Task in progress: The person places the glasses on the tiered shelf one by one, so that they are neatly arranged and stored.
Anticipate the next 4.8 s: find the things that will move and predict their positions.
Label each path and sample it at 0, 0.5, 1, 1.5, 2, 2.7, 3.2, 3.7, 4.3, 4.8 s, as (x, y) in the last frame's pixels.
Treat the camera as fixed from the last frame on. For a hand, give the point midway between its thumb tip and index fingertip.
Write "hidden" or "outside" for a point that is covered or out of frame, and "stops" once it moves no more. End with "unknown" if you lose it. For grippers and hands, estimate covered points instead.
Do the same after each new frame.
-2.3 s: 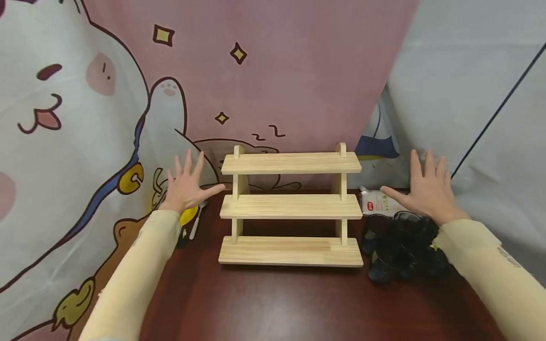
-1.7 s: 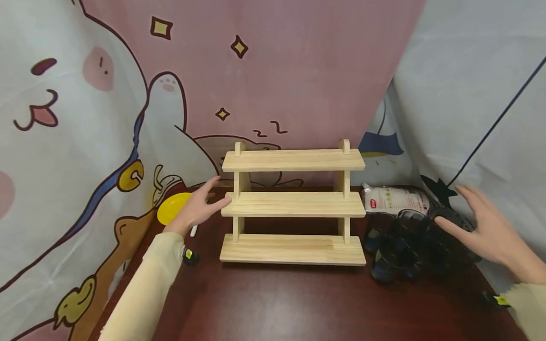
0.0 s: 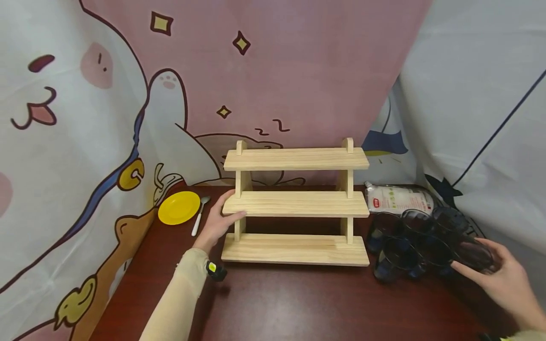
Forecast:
dark translucent glass: (468, 258) (490, 257) (503, 244) (467, 216) (403, 196) (343, 184) (306, 165) (285, 150) (276, 143) (272, 139)
right hand: (476, 249) (498, 247) (516, 231) (479, 203) (407, 189) (347, 172) (309, 153) (287, 138) (281, 128) (276, 124)

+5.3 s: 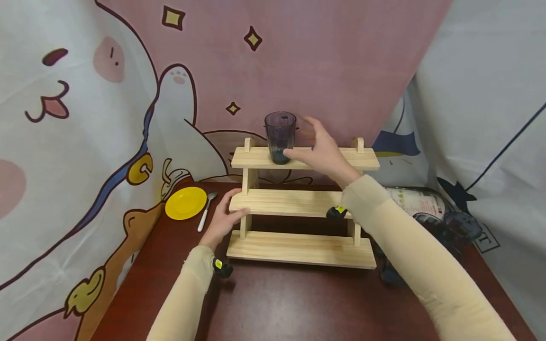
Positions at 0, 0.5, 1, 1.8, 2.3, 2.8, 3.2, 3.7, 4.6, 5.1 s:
dark translucent glass: (439, 263) (439, 263) (439, 263) (439, 263) (439, 263) (441, 262) (443, 263) (456, 266) (471, 233) (430, 205)
right hand: (301, 132) (350, 161) (404, 190) (466, 237) (455, 249) (444, 253) (446, 256) (461, 255) (480, 222) (437, 196)

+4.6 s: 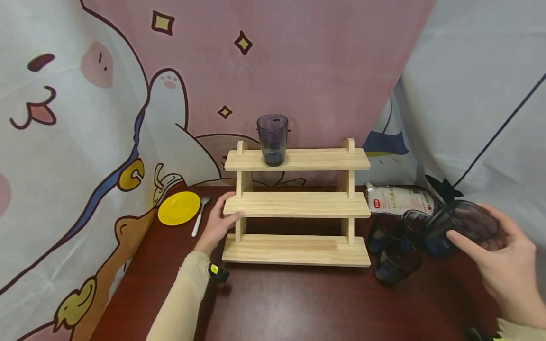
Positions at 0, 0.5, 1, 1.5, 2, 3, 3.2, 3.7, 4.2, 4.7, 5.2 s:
dark translucent glass: (460, 229) (420, 203) (381, 174) (350, 148) (332, 139) (324, 137) stops
right hand: (469, 218) (427, 194) (387, 162) (357, 134) (336, 124) (333, 122) (343, 127) (371, 153) (402, 193) (423, 231) (418, 253)

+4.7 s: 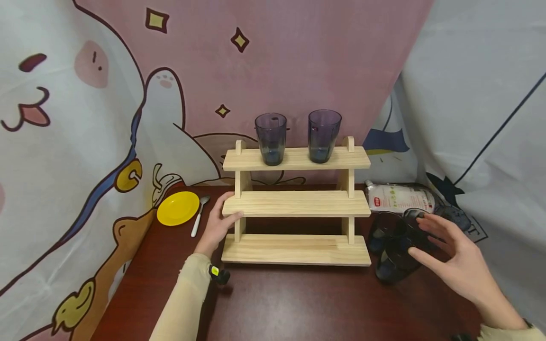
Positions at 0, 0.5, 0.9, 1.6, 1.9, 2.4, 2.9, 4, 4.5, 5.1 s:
dark translucent glass: (397, 260) (397, 260) (397, 260) (399, 262) (400, 263) (404, 267) (404, 265) (351, 226) (324, 208) (298, 193)
right hand: (424, 231) (419, 253) (411, 258) (405, 255) (405, 255) (409, 257) (412, 253) (355, 218) (329, 196) (302, 181)

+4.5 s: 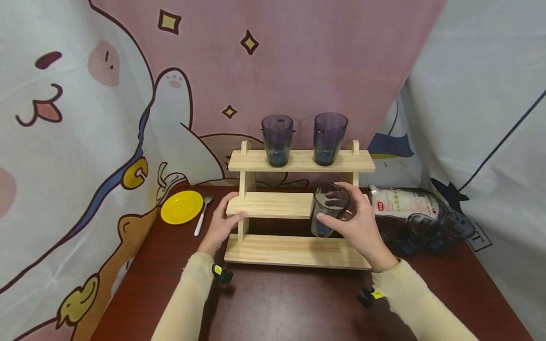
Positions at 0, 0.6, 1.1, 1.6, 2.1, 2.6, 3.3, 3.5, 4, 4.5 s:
dark translucent glass: (329, 210) (303, 194) (290, 190) (283, 189) (279, 189) stops
right hand: (334, 198) (307, 183) (293, 180) (287, 178) (282, 177) (284, 178) (310, 199) (322, 206) (360, 222) (417, 229)

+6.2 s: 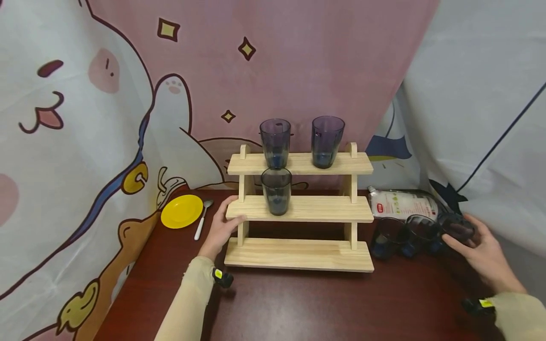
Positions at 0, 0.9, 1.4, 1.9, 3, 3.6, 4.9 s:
dark translucent glass: (452, 233) (463, 239) (483, 235) (461, 218) (369, 201) (344, 197) (329, 191)
right hand: (460, 224) (474, 231) (497, 222) (471, 206) (376, 190) (349, 186) (333, 180)

